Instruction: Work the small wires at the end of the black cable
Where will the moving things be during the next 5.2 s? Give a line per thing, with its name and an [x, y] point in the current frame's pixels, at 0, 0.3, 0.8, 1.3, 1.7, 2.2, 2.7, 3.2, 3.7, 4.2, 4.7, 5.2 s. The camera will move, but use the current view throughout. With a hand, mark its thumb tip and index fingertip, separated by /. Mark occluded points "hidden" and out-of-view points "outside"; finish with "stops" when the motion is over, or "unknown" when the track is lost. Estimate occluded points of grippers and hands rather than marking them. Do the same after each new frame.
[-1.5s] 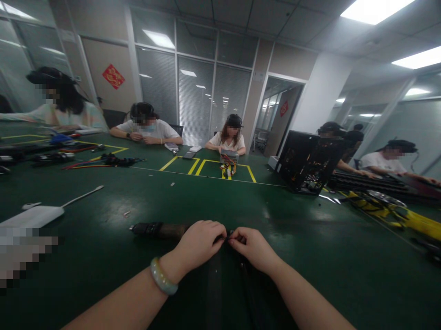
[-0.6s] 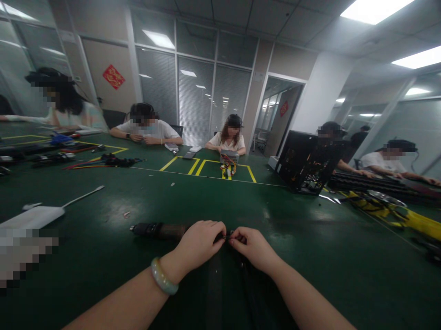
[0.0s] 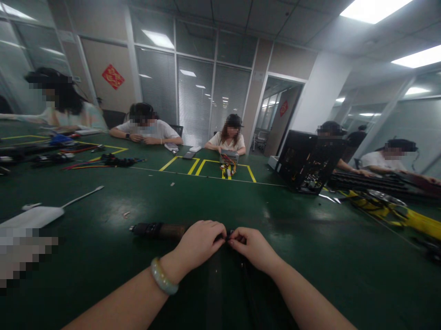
right hand: [231, 243]/[229, 244] [230, 243]/[229, 244] [230, 243]/[228, 242] [229, 230]/[232, 240] [230, 247]/[229, 244] [233, 247]/[232, 243] [233, 244]/[233, 246] stops

